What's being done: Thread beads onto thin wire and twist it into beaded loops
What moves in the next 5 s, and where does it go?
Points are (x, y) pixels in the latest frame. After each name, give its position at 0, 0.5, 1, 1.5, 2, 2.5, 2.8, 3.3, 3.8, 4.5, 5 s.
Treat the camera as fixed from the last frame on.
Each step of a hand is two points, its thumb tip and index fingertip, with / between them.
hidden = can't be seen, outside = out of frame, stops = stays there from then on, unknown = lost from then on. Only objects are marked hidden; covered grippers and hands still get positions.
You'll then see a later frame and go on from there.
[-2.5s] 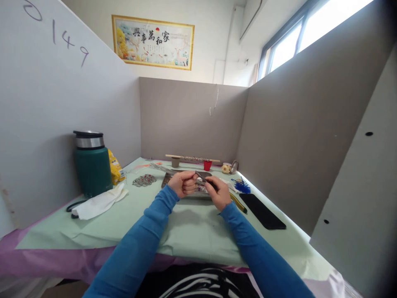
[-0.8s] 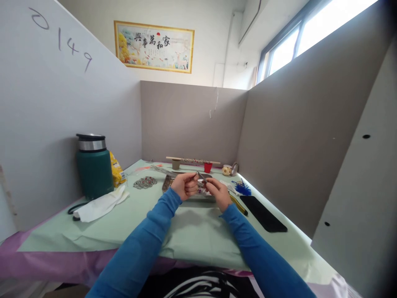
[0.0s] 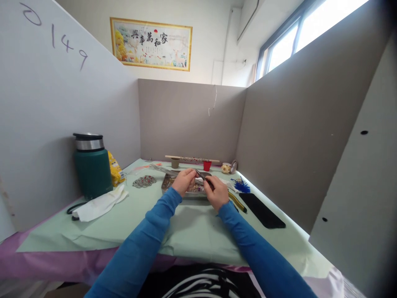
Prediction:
left hand: (196, 171)/(196, 177) (193, 169)/(197, 175) (198, 174)/(201, 177) (196, 171)/(202, 177) (198, 175)/(201, 177) (200, 180)/(199, 176) (198, 177)/(200, 176) (197, 175)/(199, 177) (195, 175)/(198, 180) stops

